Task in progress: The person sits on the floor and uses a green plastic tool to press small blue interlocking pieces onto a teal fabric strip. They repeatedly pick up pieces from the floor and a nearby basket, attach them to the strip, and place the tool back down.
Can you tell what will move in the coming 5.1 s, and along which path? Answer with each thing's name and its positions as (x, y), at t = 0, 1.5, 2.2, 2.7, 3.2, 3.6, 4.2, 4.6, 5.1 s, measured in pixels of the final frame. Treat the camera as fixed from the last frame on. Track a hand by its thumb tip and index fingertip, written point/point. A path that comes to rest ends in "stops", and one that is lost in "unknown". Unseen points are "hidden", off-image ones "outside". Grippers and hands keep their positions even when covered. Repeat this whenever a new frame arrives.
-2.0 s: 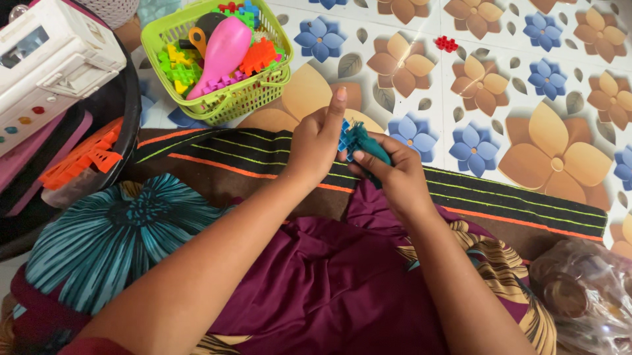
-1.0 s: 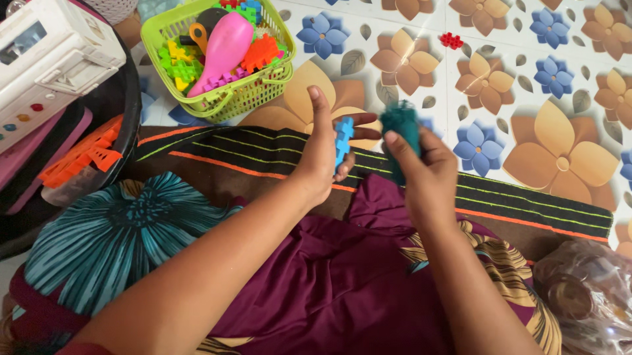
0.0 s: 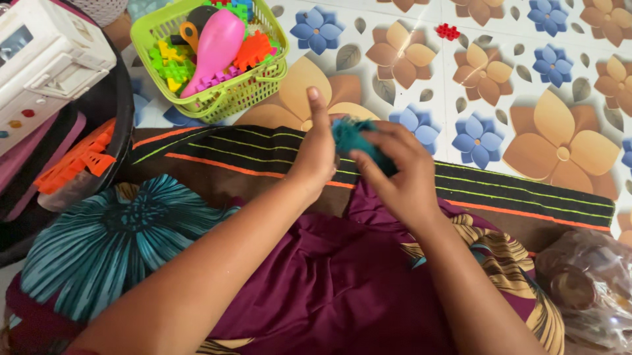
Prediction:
teal cloth: (357, 143) (346, 130) (347, 164) (371, 141) (356, 170) (365, 165) (370, 158) (378, 159) (382, 156)
large blue interlocking piece: hidden (338, 159) (347, 147) (352, 140) hidden hidden hidden (357, 161) (359, 159)
left hand: (313, 92)/(358, 121) (318, 100)/(346, 151) (325, 100)/(350, 125) (343, 109)/(354, 146) (355, 132)/(358, 129) (358, 137)/(361, 136) (390, 190)/(364, 104) (388, 188)/(369, 109) (387, 182)/(369, 113)
right hand: (356, 157)/(365, 135) (358, 151)/(348, 133) (348, 161)/(350, 150) (378, 133)/(376, 131) (360, 156)/(355, 147) (366, 151)/(360, 142) (365, 158)/(369, 147) (373, 161)/(376, 149) (375, 157)/(378, 146)

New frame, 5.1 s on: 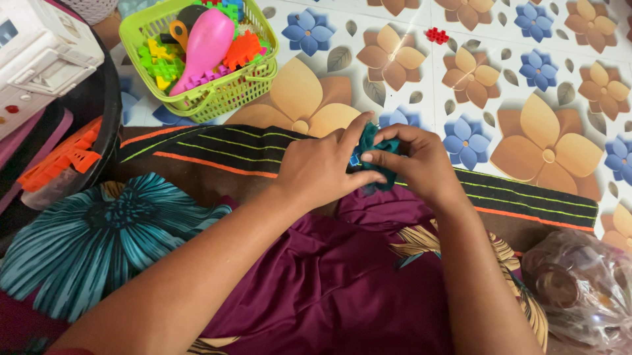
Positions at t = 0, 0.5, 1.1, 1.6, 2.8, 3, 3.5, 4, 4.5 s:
teal cloth: (377, 156) (364, 148) (361, 145) (360, 143) (373, 159) (375, 159) (382, 158) (390, 156) (392, 146)
large blue interlocking piece: (354, 159) (349, 158) (343, 146) hidden hidden hidden (352, 144) (352, 146) (340, 130)
left hand: (382, 183)/(365, 112) (385, 185)/(363, 99) (385, 192)/(349, 88) (386, 200)/(356, 99) (364, 134)/(367, 88) (371, 138)/(371, 88) (351, 165)/(364, 83) (348, 164)/(373, 92) (338, 135)/(359, 83)
right hand: (370, 157)/(374, 146) (367, 161)/(361, 149) (358, 155)/(362, 140) (362, 156)/(358, 141) (368, 147)/(364, 132) (368, 149)/(363, 131) (376, 151)/(368, 132) (374, 151)/(378, 134) (375, 131)/(389, 116)

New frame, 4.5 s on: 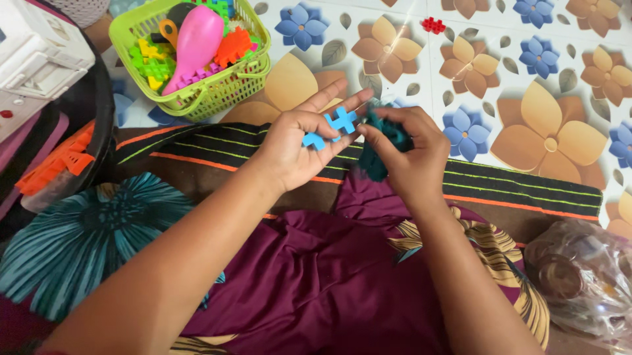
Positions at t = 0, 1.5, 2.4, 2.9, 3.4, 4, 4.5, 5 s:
teal cloth: (381, 143) (381, 154) (374, 119) (387, 148) (359, 150) (370, 141) (380, 133) (315, 157)
large blue interlocking piece: (330, 129) (347, 142) (345, 126) (370, 135) (335, 153) (316, 139) (327, 142) (318, 140)
left hand: (327, 134)/(347, 82) (335, 122)/(353, 110) (342, 132)/(347, 118) (359, 151)/(360, 112) (331, 109)/(359, 112) (268, 93)/(342, 130) (289, 96)/(348, 129) (279, 94)/(322, 104)
right hand: (364, 128)/(377, 113) (375, 147)/(378, 126) (378, 153)/(369, 121) (383, 155)/(381, 127) (363, 168)/(357, 130) (331, 192)/(316, 161) (358, 157)/(369, 120) (334, 169)/(312, 133)

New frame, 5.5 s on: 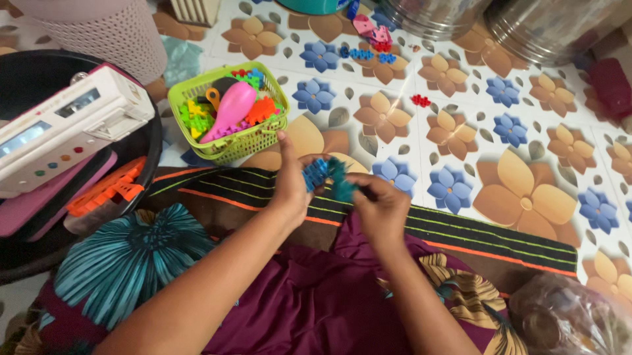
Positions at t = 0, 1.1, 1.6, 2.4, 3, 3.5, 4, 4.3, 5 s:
teal cloth: (341, 182) (428, 149) (371, 102) (393, 70) (395, 103) (398, 102) (398, 103) (398, 118) (548, 83)
large blue interlocking piece: (315, 175) (252, 125) stops
small red interlocking piece: (421, 101) (421, 101) hidden hidden hidden (390, 108) (394, 127) (396, 139) (402, 169)
pink patterned sock: (371, 30) (371, 30) (371, 30) (373, 42) (370, 91) (370, 91) (382, 101) (382, 106) (413, 85)
blue marker-like tube: (353, 9) (353, 9) (353, 9) (353, 9) (365, 15) (342, 27) (370, 85) (360, 95) hidden
long blue interlocking piece: (361, 54) (361, 54) (362, 67) (362, 82) (341, 165) stops
short blue interlocking piece: (387, 58) (387, 58) (387, 58) (387, 58) (387, 58) (387, 58) (392, 129) (384, 151) (412, 178)
red interlocking piece: (381, 46) (381, 46) (381, 46) (381, 46) (380, 103) (372, 117) (370, 129) (361, 148) (390, 176)
left hand: (280, 136)/(332, 163) (380, 116)/(373, 97) (365, 55)/(353, 27) (374, 67)/(371, 45) (359, 39)/(371, 21) (350, 51)/(353, 40) (388, 100)/(384, 90) (389, 108)/(390, 102) (398, 48)/(422, 56)
right hand: (353, 190)/(350, 176) (425, 156)/(431, 156) (376, 112)/(384, 98) (393, 76)/(400, 62) (399, 110)/(402, 95) (399, 111)/(402, 95) (399, 112)/(401, 95) (401, 123)/(402, 113) (521, 95)/(532, 77)

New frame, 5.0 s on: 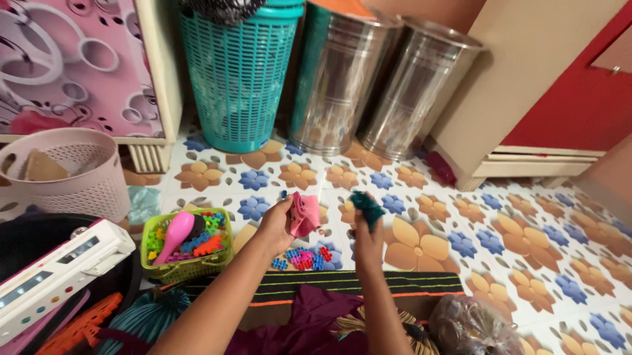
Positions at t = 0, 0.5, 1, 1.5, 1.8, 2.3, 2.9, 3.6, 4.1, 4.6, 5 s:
teal cloth: (366, 207) (319, 218) (316, 153) outside (299, 36) (332, 196) (335, 279) (295, 263) (311, 259) (313, 248) (300, 247)
pink patterned sock: (304, 214) (295, 224) (290, 138) outside outside hidden hidden hidden hidden hidden hidden
magenta interlocking piece: (306, 255) (306, 255) (306, 255) (306, 255) (306, 255) (306, 255) (306, 255) (293, 251) (285, 248) (284, 244) (277, 242)
left hand: (290, 197)/(304, 199) (294, 206)/(300, 202) (236, 136)/(248, 131) outside (236, 46)/(238, 32) (299, 193)/(301, 176) (286, 275)/(286, 267) (296, 270)/(293, 267) (294, 267)/(292, 262) (293, 255)/(298, 251) (286, 249)/(292, 243)
right hand: (355, 215)/(360, 204) (309, 223)/(308, 219) (296, 148)/(301, 140) outside (298, 47)/(296, 22) (327, 200)/(326, 199) (332, 287)/(340, 276) (294, 267)/(302, 258) (307, 260)/(314, 261) (303, 252)/(304, 255) (305, 239)/(306, 234)

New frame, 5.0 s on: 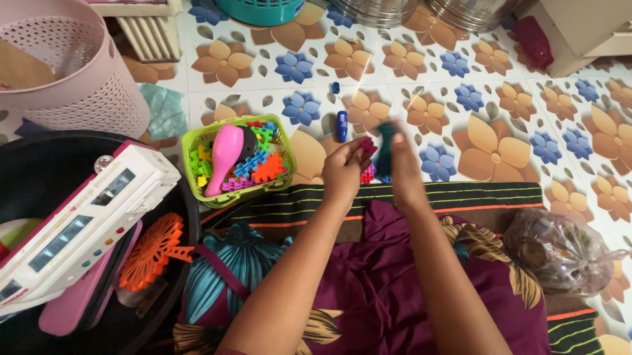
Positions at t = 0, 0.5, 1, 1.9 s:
teal cloth: (385, 148) (364, 138) (364, 162) (377, 161)
magenta interlocking piece: (366, 147) (326, 139) (282, 130) (264, 139)
left hand: (360, 149)/(367, 140) (343, 134)/(344, 125) (283, 135)/(276, 120) (324, 135)/(320, 120)
right hand: (396, 137)/(392, 127) (358, 134)/(368, 128) (360, 161)/(369, 152) (375, 163)/(375, 149)

